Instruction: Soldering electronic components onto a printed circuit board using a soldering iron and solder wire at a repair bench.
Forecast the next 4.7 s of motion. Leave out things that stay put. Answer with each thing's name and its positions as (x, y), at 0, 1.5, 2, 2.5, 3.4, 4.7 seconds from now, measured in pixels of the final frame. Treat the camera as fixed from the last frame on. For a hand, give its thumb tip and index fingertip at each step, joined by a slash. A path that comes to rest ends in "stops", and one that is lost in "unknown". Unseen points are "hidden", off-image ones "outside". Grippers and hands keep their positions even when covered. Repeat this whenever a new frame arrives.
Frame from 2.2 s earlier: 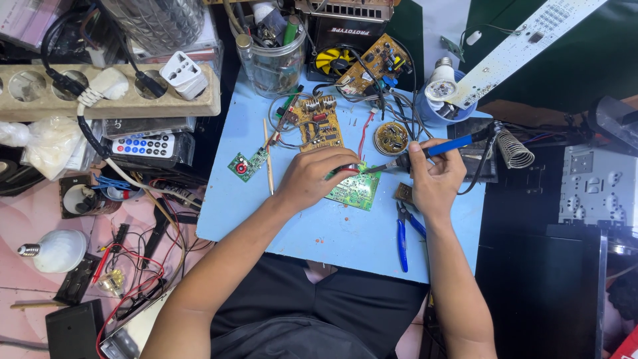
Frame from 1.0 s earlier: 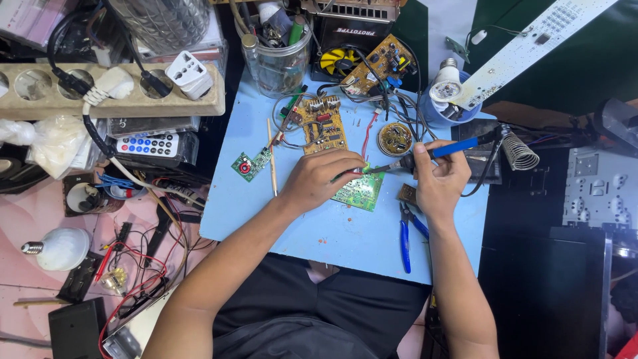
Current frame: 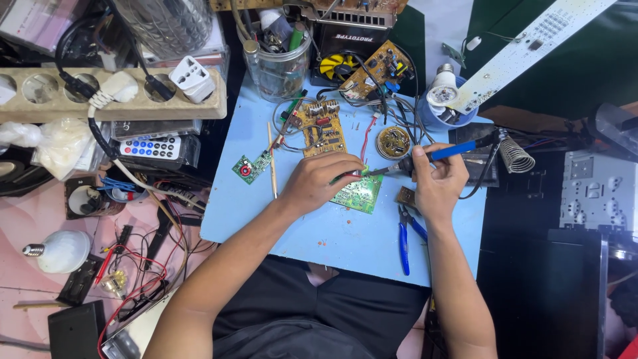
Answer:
red solder wire spool: (352, 175) (350, 168) (348, 169) (349, 168) (349, 157) (337, 139)
left hand: (360, 176)/(364, 170) (359, 171)/(361, 164) (357, 170)/(360, 163) (357, 170)/(361, 163) (354, 162)/(357, 149) (338, 142)/(339, 125)

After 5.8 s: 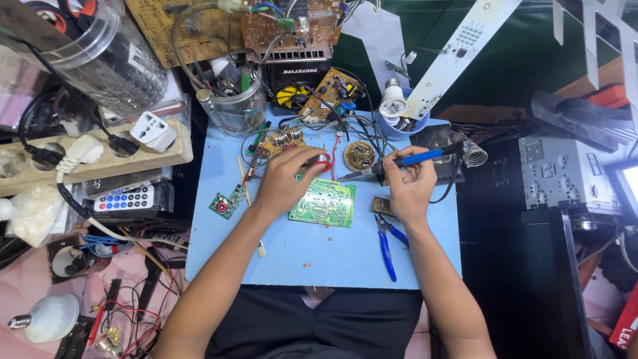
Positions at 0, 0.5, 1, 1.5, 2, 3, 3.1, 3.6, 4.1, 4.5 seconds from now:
blue soldering iron: (404, 162) (404, 162) (386, 171) (387, 169) (395, 165) (392, 160) (392, 159) (389, 160) (374, 166) (369, 168)
red solder wire spool: (319, 163) (317, 177) (311, 191) (305, 179) (304, 160) (300, 162) (299, 166) (290, 154) (295, 180) (292, 185)
left hand: (322, 162)/(326, 149) (323, 181)/(325, 170) (316, 185)/(318, 180) (310, 181)/(311, 165) (303, 166)/(303, 148) (299, 161)/(299, 147) (302, 164)/(301, 151) (294, 155)/(289, 138) (299, 181)/(296, 167) (292, 189)/(295, 173)
right hand: (388, 158)/(400, 154) (392, 158)/(399, 155) (373, 165)/(379, 160) (372, 166)/(380, 161) (392, 154)/(384, 163) (382, 158)/(389, 149) (381, 157)/(386, 151) (378, 163)/(383, 153) (362, 170)/(368, 161) (354, 174)/(363, 164)

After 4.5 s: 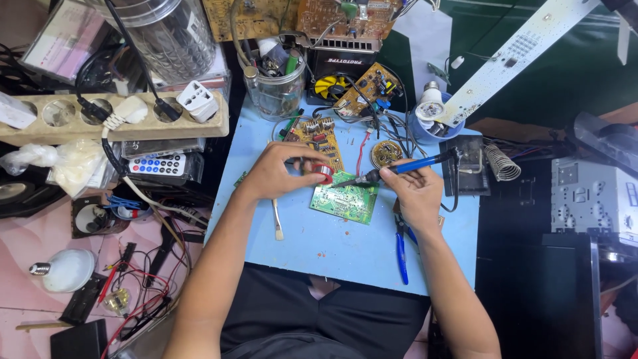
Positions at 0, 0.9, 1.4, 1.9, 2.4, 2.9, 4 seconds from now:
blue soldering iron: (399, 169) (419, 186) (394, 190) (391, 183) (387, 183) stops
red solder wire spool: (323, 174) (347, 177) (352, 183) (360, 178) (355, 181) (350, 184) (361, 181)
left hand: (322, 177)/(327, 162) (338, 181)/(345, 174) (349, 183)/(350, 177) (352, 186)/(354, 184) (349, 188)/(345, 187) (345, 188)/(336, 182) (353, 186)/(351, 184)
right hand: (383, 172)/(393, 164) (404, 174)/(408, 179) (361, 196)/(370, 185) (365, 190)/(367, 180) (364, 187)/(363, 178) (362, 187)/(362, 179) (366, 182)/(366, 169)

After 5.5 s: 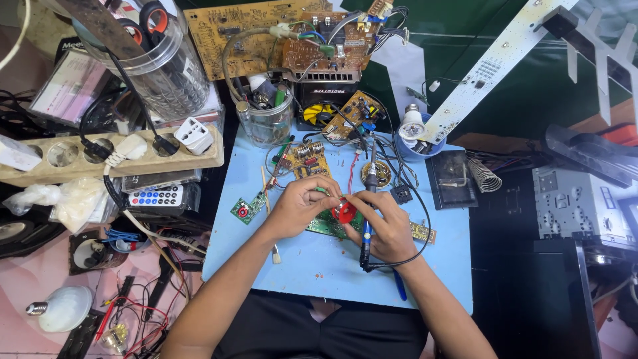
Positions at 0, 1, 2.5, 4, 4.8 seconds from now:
blue soldering iron: (370, 204) (365, 210) (430, 178) (384, 190) (381, 191)
red solder wire spool: (343, 211) (337, 222) (310, 189) (290, 206) (293, 207)
left hand: (340, 199)/(339, 199) (343, 214)/(338, 210) (308, 187)/(314, 183) (303, 208)/(302, 204) (306, 212)/(308, 206)
right hand: (345, 218)/(347, 199) (346, 218)/(343, 208) (415, 175)/(436, 165) (369, 195)/(378, 184) (364, 198)/(374, 186)

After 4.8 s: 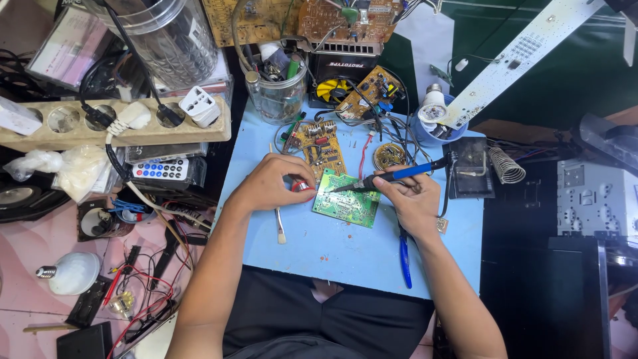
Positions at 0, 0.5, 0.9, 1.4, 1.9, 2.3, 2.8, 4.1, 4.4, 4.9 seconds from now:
left hand: (314, 194)/(316, 188) (314, 194)/(318, 188) (312, 195)/(313, 182) (313, 196)/(313, 183) (313, 195)/(312, 183) (317, 197)/(316, 185) (317, 196)/(315, 184) (317, 186)/(314, 175) stops

